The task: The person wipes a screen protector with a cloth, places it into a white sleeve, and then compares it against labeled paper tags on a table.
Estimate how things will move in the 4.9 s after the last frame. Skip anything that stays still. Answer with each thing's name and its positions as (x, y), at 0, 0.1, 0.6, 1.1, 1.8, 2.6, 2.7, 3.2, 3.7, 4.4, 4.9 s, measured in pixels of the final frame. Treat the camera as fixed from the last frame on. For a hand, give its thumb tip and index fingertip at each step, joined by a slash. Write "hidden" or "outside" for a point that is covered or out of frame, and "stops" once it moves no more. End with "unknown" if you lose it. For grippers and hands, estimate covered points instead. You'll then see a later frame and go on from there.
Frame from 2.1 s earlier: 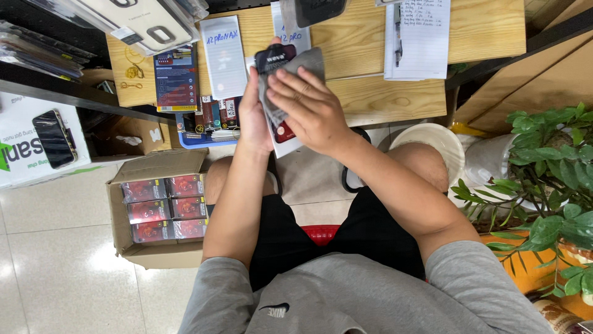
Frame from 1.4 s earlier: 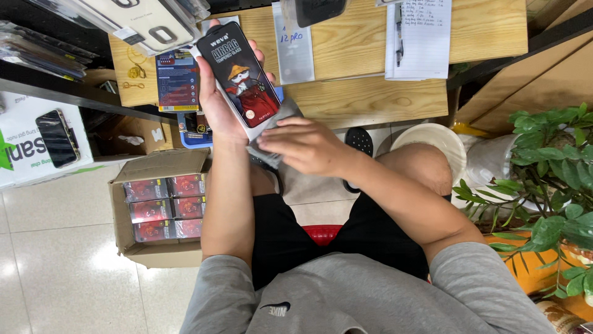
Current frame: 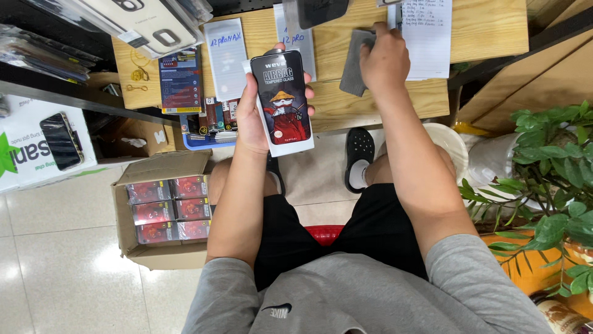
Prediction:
Weva screen protector with samurai print: (281, 97) (283, 97) (281, 96) (285, 98) (290, 98) (296, 93) (300, 86) (321, 80) (349, 77) (352, 45) (341, 49)
white sleeve marked 12 / 12 Pro 5: (291, 148) (292, 148) (292, 147) (294, 149) (296, 150) (280, 91) (288, 91) (290, 97) (296, 102) (293, 82) (298, 84)
left hand: (250, 76)/(281, 50) (252, 75)/(284, 50) (251, 76)/(282, 50) (255, 74)/(290, 53) (262, 78)/(297, 56) (289, 78)/(295, 60) (300, 81)/(293, 51) (292, 75)/(290, 52) (295, 75)/(302, 78) (299, 80)/(299, 79) (299, 86)/(301, 70)
right hand: (366, 45)/(373, 31) (361, 46)/(364, 27) (363, 39)/(357, 30) (349, 55)/(341, 42) (342, 56)/(336, 47) (325, 50)/(315, 32) (310, 72)/(305, 38) (342, 42)/(323, 27) (379, 30)/(335, 20) (402, 13)/(379, 3) (378, 18)/(376, 16)

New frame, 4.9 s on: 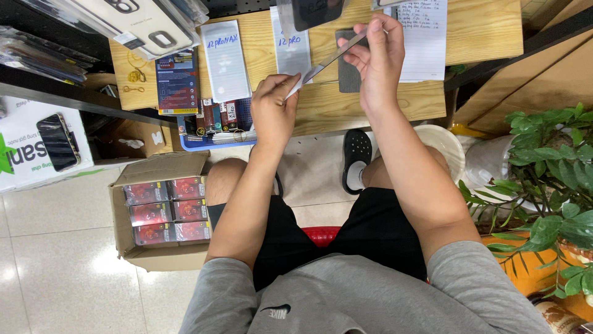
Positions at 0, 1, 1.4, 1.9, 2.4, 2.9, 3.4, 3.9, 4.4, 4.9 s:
Weva screen protector with samurai print: (338, 53) (338, 58) (336, 59) (331, 67) (331, 55) (313, 54) (305, 56) hidden hidden hidden
white sleeve marked 12 / 12 Pro 5: (296, 87) (306, 88) (306, 91) (318, 87) (323, 78) (306, 107) (302, 105) (302, 105) (297, 101) (274, 90)
left hand: (297, 89)/(299, 74) (301, 96)/(302, 89) (307, 93)/(305, 90) (319, 97)/(321, 78) (319, 94)/(321, 71) (297, 79)/(312, 78) (288, 77)/(306, 68) (284, 76)/(304, 69) (272, 71)/(303, 66) (245, 60)/(260, 63)
right hand: (375, 23)/(373, 21) (366, 27)/(370, 20) (362, 28)/(368, 21) (341, 41)/(348, 27) (332, 45)/(336, 34) (323, 54)/(317, 36) (317, 64)/(310, 50) (315, 68)/(306, 61) (316, 65)/(313, 50) (295, 111)/(296, 107)

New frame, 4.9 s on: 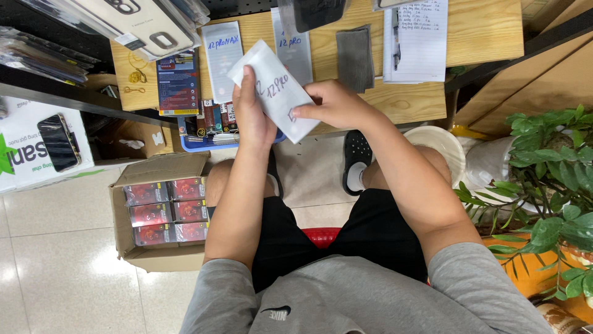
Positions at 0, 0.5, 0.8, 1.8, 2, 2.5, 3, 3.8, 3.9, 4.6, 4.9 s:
white sleeve marked 12 / 12 Pro 5: (274, 91) (291, 71) (294, 73) (288, 69) (286, 68) (292, 74) (301, 69) (291, 59) (287, 58) (288, 50) (299, 53)
left hand: (245, 61)/(261, 64) (281, 76)/(260, 68) (289, 78)/(263, 78) (272, 73)/(248, 55) (264, 74)/(230, 46) (289, 77)/(262, 81) (282, 76)/(267, 87) (258, 74)/(248, 63) (254, 74)/(247, 64) (233, 74)/(219, 63) (252, 82)/(213, 68)
right hand: (295, 112)/(296, 107) (315, 69)/(332, 65) (306, 74)/(324, 66) (306, 83)/(328, 26) (302, 102)/(307, 48) (306, 75)/(321, 74) (310, 73)/(319, 68) (310, 79)/(292, 64) (303, 89)/(289, 67) (293, 87)/(296, 51) (296, 89)/(298, 58)

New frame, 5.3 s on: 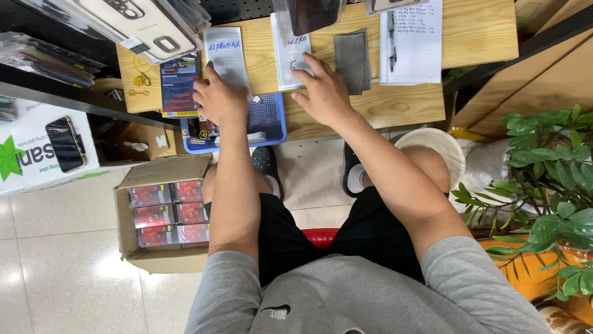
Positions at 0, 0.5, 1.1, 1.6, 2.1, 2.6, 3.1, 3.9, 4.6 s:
white sleeve marked 12 Pro Max: (226, 62) (238, 52) (247, 73) (262, 95) (270, 90) (267, 91) (264, 93) (318, 119) (321, 135)
Weva screen protector with samurai print: hidden hidden hidden hidden hidden (266, 38) (263, 36) (337, 72) (374, 57)
left hand: (241, 93)/(208, 69) (242, 68)/(241, 69) (241, 75)/(246, 56) (221, 76)/(285, 65) (236, 74)/(302, 83) (240, 77)/(301, 78) (240, 73)/(297, 76) (306, 95)/(343, 104) (316, 111)/(348, 133)
right hand: (294, 95)/(294, 73) (291, 96)/(289, 80) (283, 111)/(283, 113) (300, 153)/(294, 145) (292, 141)/(281, 113) (292, 135)/(282, 111) (313, 91)/(307, 87) (345, 62)/(342, 60) (434, 8)/(402, 12)

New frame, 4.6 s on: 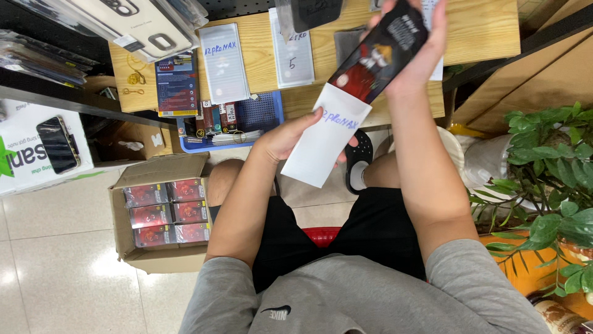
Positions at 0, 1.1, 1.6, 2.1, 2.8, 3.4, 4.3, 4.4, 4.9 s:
white sleeve marked 12 Pro Max: (326, 135) (322, 139) (320, 162) (309, 161) (267, 144) (292, 151) (267, 149) (262, 147) (274, 145)
Weva screen protector with samurai print: (378, 54) (383, 56) (333, 96) (310, 103) (254, 82) (288, 95) (262, 85) (253, 81) (257, 86)
left hand: (318, 110)/(351, 132) (324, 100)/(346, 112) (307, 84)/(350, 96) (283, 76)/(331, 78) (216, 60)/(268, 55) (257, 68)/(292, 58) (228, 63)/(280, 62) (215, 62)/(270, 61) (221, 61)/(270, 59)
right hand: (440, 2)/(408, 6) (450, 3)/(413, 2) (358, 34)/(329, 41) (346, 60)/(315, 34) (269, 158)/(250, 125) (286, 124)/(269, 84) (264, 156)/(246, 123) (262, 161)/(242, 131) (280, 129)/(273, 86)

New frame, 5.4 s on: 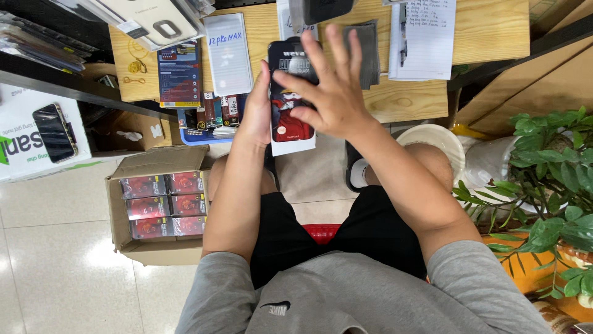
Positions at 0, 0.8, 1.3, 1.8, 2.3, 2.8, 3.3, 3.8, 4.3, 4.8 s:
white sleeve marked 12 Pro Max: (294, 147) (303, 148) (293, 145) (266, 144) (293, 149) (301, 150) (304, 150) (310, 140) (290, 128) (277, 118)
Weva screen protector with samurai print: (292, 90) (299, 91) (285, 83) (252, 74) (290, 90) (302, 94) (296, 91) (287, 86) (261, 72) (248, 70)
left hand: (264, 62)/(299, 59) (270, 65)/(306, 56) (253, 59)/(290, 49) (212, 53)/(269, 50) (261, 61)/(293, 53) (280, 66)/(311, 54) (268, 62)/(308, 64) (261, 59)/(301, 61) (229, 54)/(269, 45) (215, 55)/(245, 27)
right hand: (294, 117)/(277, 71) (316, 85)/(313, 32) (283, 127)/(274, 84) (272, 164)/(250, 133) (309, 100)/(296, 52) (305, 94)/(296, 45) (325, 78)/(324, 29) (315, 102)/(303, 54) (309, 127)/(285, 84) (308, 135)/(285, 96)

